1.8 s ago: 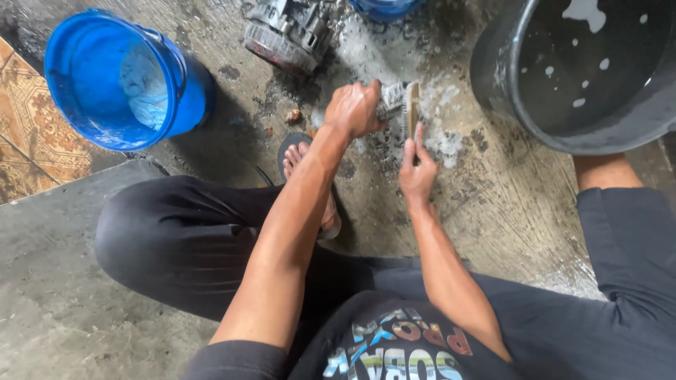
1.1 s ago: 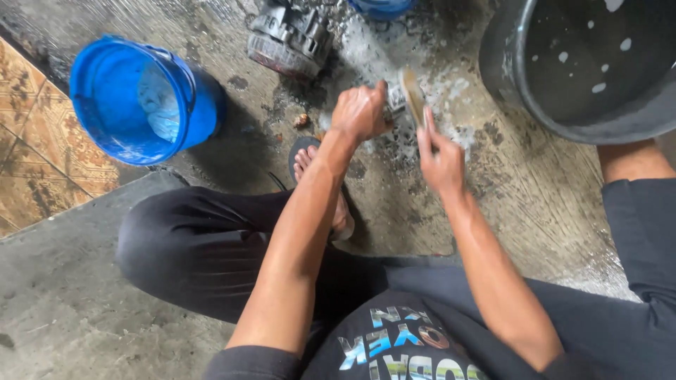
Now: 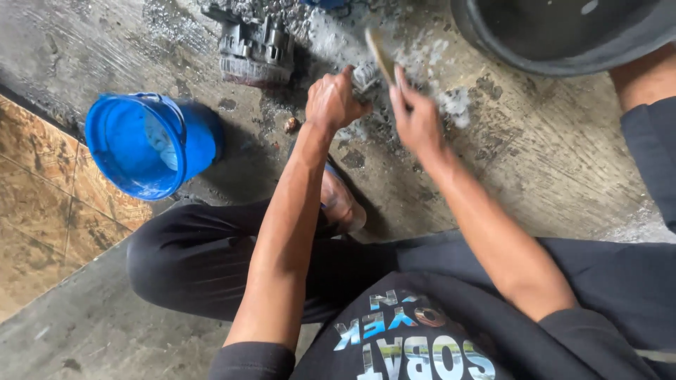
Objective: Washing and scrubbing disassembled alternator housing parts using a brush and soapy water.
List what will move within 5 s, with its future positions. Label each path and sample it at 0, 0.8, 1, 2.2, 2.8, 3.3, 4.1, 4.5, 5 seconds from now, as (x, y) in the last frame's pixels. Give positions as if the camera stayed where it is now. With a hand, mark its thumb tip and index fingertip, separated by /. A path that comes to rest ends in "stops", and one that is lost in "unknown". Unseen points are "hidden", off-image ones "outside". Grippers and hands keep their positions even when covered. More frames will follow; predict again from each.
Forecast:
wooden scrub brush: (388, 68) outside outside (405, 82) (399, 81) (403, 93) (416, 100) (403, 95) (408, 94)
round slotted alternator housing cover: (361, 81) (371, 78) (376, 75) (382, 89) (375, 78) (377, 82) (371, 84) (367, 87) (374, 79)
left hand: (361, 104)/(347, 72) (367, 103)/(352, 83) (376, 102)/(356, 81) (393, 108)/(372, 86) (385, 100)/(364, 76) (386, 105)/(365, 87) (378, 109)/(356, 85) (375, 112)/(353, 88) (383, 99)/(362, 91)
right hand: (393, 93)/(395, 70) outside outside (411, 99)/(412, 82) (407, 97)/(407, 80) (406, 112)/(411, 97) (417, 119)/(422, 103) (406, 114)/(408, 103) (408, 113)/(410, 100)

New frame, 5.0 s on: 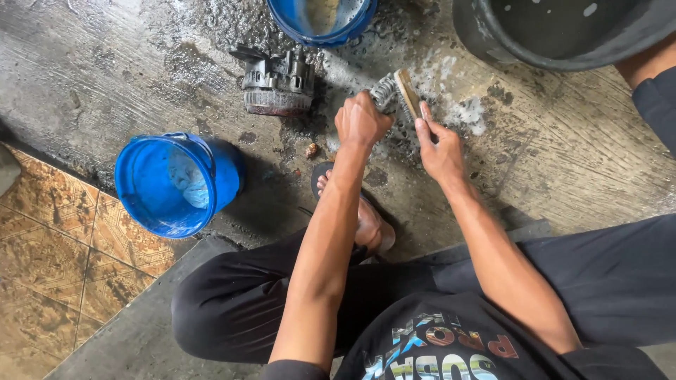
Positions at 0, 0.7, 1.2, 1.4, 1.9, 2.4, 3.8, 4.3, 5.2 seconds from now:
wooden scrub brush: (415, 107) (407, 95) (416, 74) (404, 91) (412, 60) (403, 83) (445, 66) (442, 70) (447, 74)
round slotted alternator housing cover: (380, 97) (384, 114) (384, 111) (383, 111) (389, 106) (389, 106) (405, 128) (398, 123) (400, 122)
left hand: (392, 114)/(370, 109) (399, 124)/(384, 122) (393, 119)/(383, 120) (395, 111)/(383, 117) (401, 116)/(386, 107) (402, 115)/(387, 113) (406, 125)/(395, 120) (388, 109)/(382, 109) (392, 111)/(386, 108)
right hand: (418, 124)/(418, 112) (418, 109)/(418, 107) (422, 83)/(423, 83) (417, 106)/(417, 95) (417, 68)/(416, 67) (414, 97)/(412, 99) (451, 82)/(442, 95) (430, 102)/(434, 88) (432, 106)/(438, 95)

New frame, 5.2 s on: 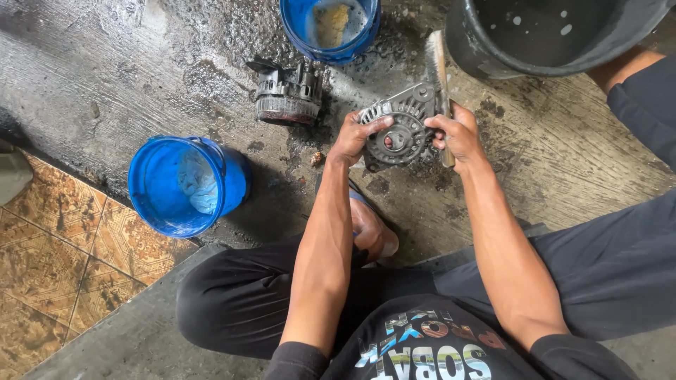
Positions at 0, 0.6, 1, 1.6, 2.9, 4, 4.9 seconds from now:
wooden scrub brush: (441, 93) (445, 91) (447, 84) (458, 70) (401, 112) (422, 35) (391, 68)
round slotted alternator housing cover: (398, 131) (398, 131) (397, 125) (415, 97) (377, 118) (366, 138) (366, 138)
small blue bucket with soapy water and sponge: (330, 19) (330, 19) (330, 19) (330, 19) hidden (319, 22) (370, 41)
left hand: (392, 123)/(387, 121) (392, 122)/(386, 121) (388, 114)/(385, 114) (411, 120)/(401, 108) (392, 133)/(379, 120) (340, 47)/(316, 57) (370, 90)/(337, 73)
right hand: (428, 121)/(434, 111) (428, 120)/(434, 110) (432, 117)/(437, 105) (441, 106)/(444, 78) (408, 126)/(406, 109) (425, 81)/(434, 31) (392, 77)/(396, 67)

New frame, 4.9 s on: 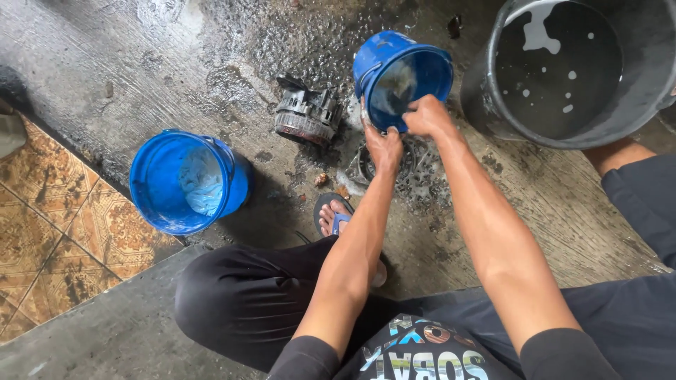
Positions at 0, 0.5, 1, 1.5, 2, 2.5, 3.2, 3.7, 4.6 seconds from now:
wooden scrub brush: (408, 109) (408, 107) (419, 100) (431, 116) (421, 172) (420, 160) (421, 166) (423, 135) (421, 170)
small blue bucket with soapy water and sponge: (404, 81) (409, 82) (411, 81) (392, 69) (376, 69) stops
left hand: (390, 124)/(361, 102) (398, 130)/(373, 106) (398, 128)/(368, 96) (392, 105)/(361, 95) (402, 185)/(391, 122) (403, 184)/(389, 133) (399, 181)/(387, 125) stops
right hand: (407, 117)/(411, 109) (410, 114)/(410, 110) (418, 109)/(423, 104) (442, 115)/(436, 105) (423, 193)/(426, 176) (420, 181)/(423, 168) (420, 187)/(425, 173) (424, 154)/(425, 143) (421, 190)/(423, 177)

